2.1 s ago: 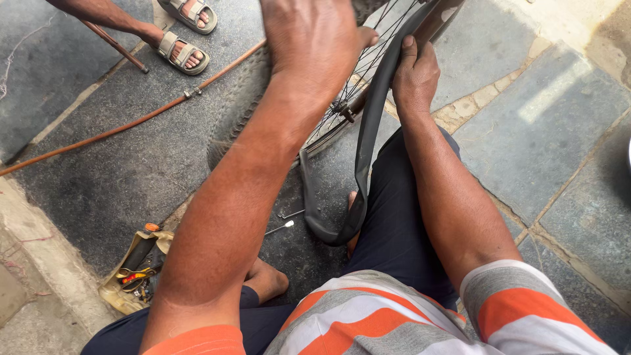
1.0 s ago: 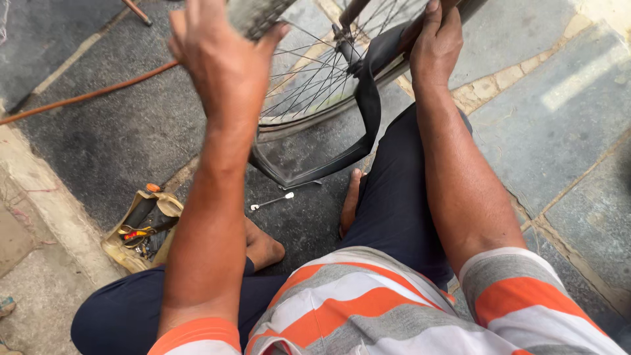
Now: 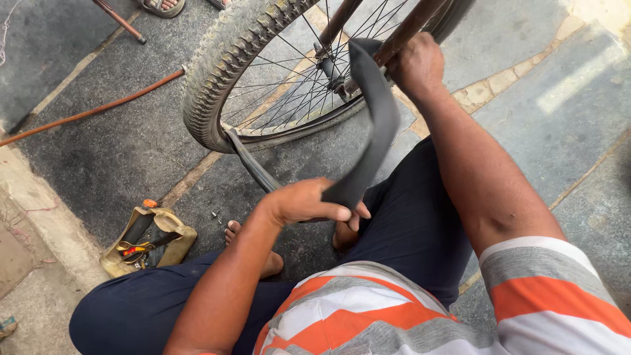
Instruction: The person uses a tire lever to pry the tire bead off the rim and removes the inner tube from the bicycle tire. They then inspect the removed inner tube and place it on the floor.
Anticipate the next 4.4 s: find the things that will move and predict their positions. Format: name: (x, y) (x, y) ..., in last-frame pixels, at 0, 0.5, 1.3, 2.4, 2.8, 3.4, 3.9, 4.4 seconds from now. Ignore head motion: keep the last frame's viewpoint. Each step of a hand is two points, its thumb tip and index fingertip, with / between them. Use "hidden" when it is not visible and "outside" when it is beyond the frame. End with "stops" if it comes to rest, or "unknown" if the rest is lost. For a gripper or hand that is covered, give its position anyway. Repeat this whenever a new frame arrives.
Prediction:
black rubber inner tube: (380, 133) (345, 81) (351, 115) (358, 103) (323, 98) (343, 94) (395, 123) (357, 95)
bicycle wheel with knobby tire: (327, 64) (327, 64) (319, 68) (309, 72) (308, 67) (324, 60) (331, 69) (328, 67)
left hand: (342, 219)/(356, 215) (325, 87)/(321, 74) (247, 135)/(190, 126) (240, 91)/(190, 60) (252, 102)/(187, 55) (223, 38)/(237, 56) (213, 42)/(219, 38) (187, 31)/(217, 55)
right hand: (393, 47)/(399, 42) (404, 39)/(418, 13) (380, 71)/(389, 67) (372, 111)/(378, 91) (277, 124)/(275, 104) (302, 98)/(306, 107) (405, 116)/(409, 117) (376, 78)/(371, 70)

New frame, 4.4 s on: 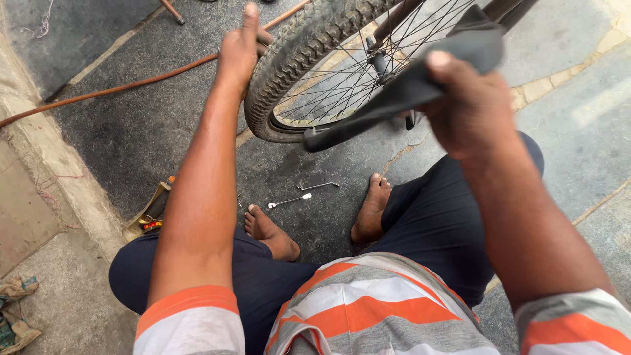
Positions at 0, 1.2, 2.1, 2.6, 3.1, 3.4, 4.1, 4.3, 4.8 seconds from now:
black rubber inner tube: (419, 84) (355, 71) outside (394, 38) (421, 34) (388, 72) (379, 75) (379, 80) (390, 75)
bicycle wheel with knobby tire: (377, 61) (384, 50) (404, 56) (414, 59) (389, 58) (382, 59) (367, 54) stops
left hand: (251, 10)/(269, 39) (276, 125)/(228, 90) (357, 1)/outside (362, 54)/(349, 20) (439, 52)/(414, 43) (350, 75)/(347, 35) (265, 128)/(242, 90) (270, 125)/(244, 90) (271, 123)/(248, 91)
right hand: (445, 68)/(437, 61) (438, 58)/(445, 46) (439, 57)/(450, 39) (532, 18)/(528, 30) (481, 28)/(486, 24) (532, 38)/(557, 40) (287, 112)/(278, 99) (279, 102)/(279, 105) (288, 107)/(281, 103)

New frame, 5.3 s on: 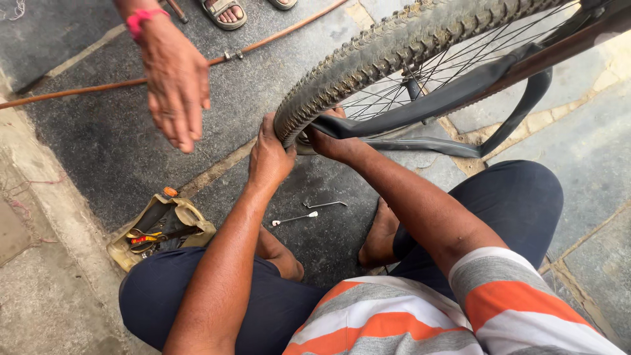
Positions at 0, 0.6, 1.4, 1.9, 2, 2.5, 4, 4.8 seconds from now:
bicycle wheel with knobby tire: (409, 79) (411, 71) (415, 75) (412, 69) (412, 71) (413, 69) (430, 72) (421, 79)
left hand: (294, 146)/(272, 110) (293, 144)/(271, 108) (292, 147)/(270, 111) (292, 144)/(273, 110) (292, 145)/(272, 110) (292, 146)/(272, 111) (303, 139)/(288, 98) (307, 147)/(284, 106)
right hand: (309, 129)/(306, 128) (311, 131)/(306, 122) (310, 134)/(307, 128) (310, 133)/(307, 126) (309, 133)/(308, 128) (309, 137)/(309, 127) (319, 122)/(317, 117) (318, 138)/(322, 130)

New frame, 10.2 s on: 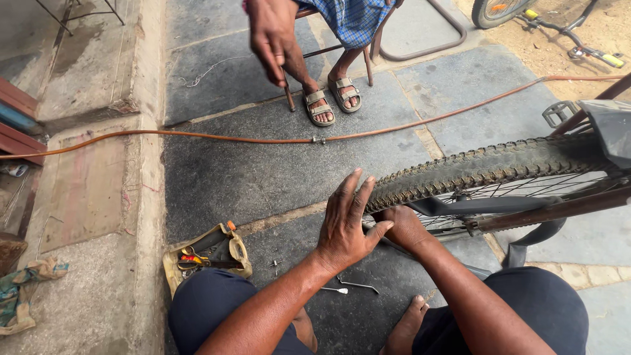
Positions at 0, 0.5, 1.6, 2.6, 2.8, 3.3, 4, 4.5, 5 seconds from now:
bicycle wheel with knobby tire: (473, 187) (469, 192) (475, 188) (466, 185) (464, 187) (466, 186) (454, 186) (445, 194) (469, 186)
left hand: (387, 225)/(368, 180) (384, 226)/(357, 176) (364, 218)/(356, 183) stops
right hand: (379, 227)/(384, 227) (379, 223)/(381, 220) (381, 218)/(380, 218) (371, 215)/(379, 211) (372, 218)/(378, 213) (375, 212)/(380, 208) (377, 213)/(379, 211) (382, 209)/(382, 209) (383, 213)/(383, 212)

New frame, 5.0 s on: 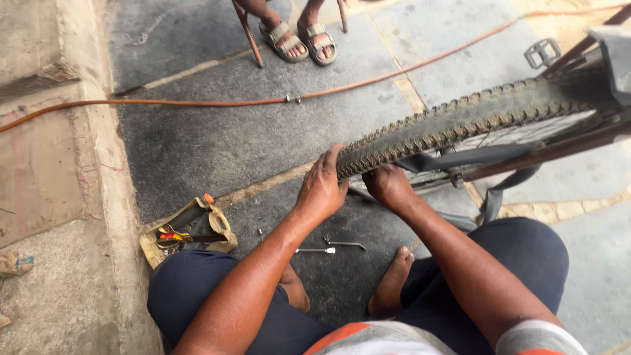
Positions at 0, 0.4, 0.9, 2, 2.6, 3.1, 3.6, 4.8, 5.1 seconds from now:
bicycle wheel with knobby tire: (458, 136) (464, 132) (463, 140) (454, 136) (453, 135) (423, 151) (345, 166) (449, 133) (453, 140)
left hand: (346, 179)/(337, 140) (347, 179)/(338, 141) (346, 179)/(336, 142) (346, 179)/(335, 140) (345, 179)/(336, 140) (338, 182)/(331, 137) (275, 196)/(271, 164) (338, 135)/(338, 141) (344, 146)/(351, 155)
right hand: (368, 171)/(368, 170) (368, 172)/(366, 167) (366, 175)/(369, 172) (362, 164)/(358, 161) (367, 162)/(360, 161) (364, 185)/(359, 187) (318, 230)/(319, 231) (349, 179)/(356, 164) (344, 189)/(353, 171)

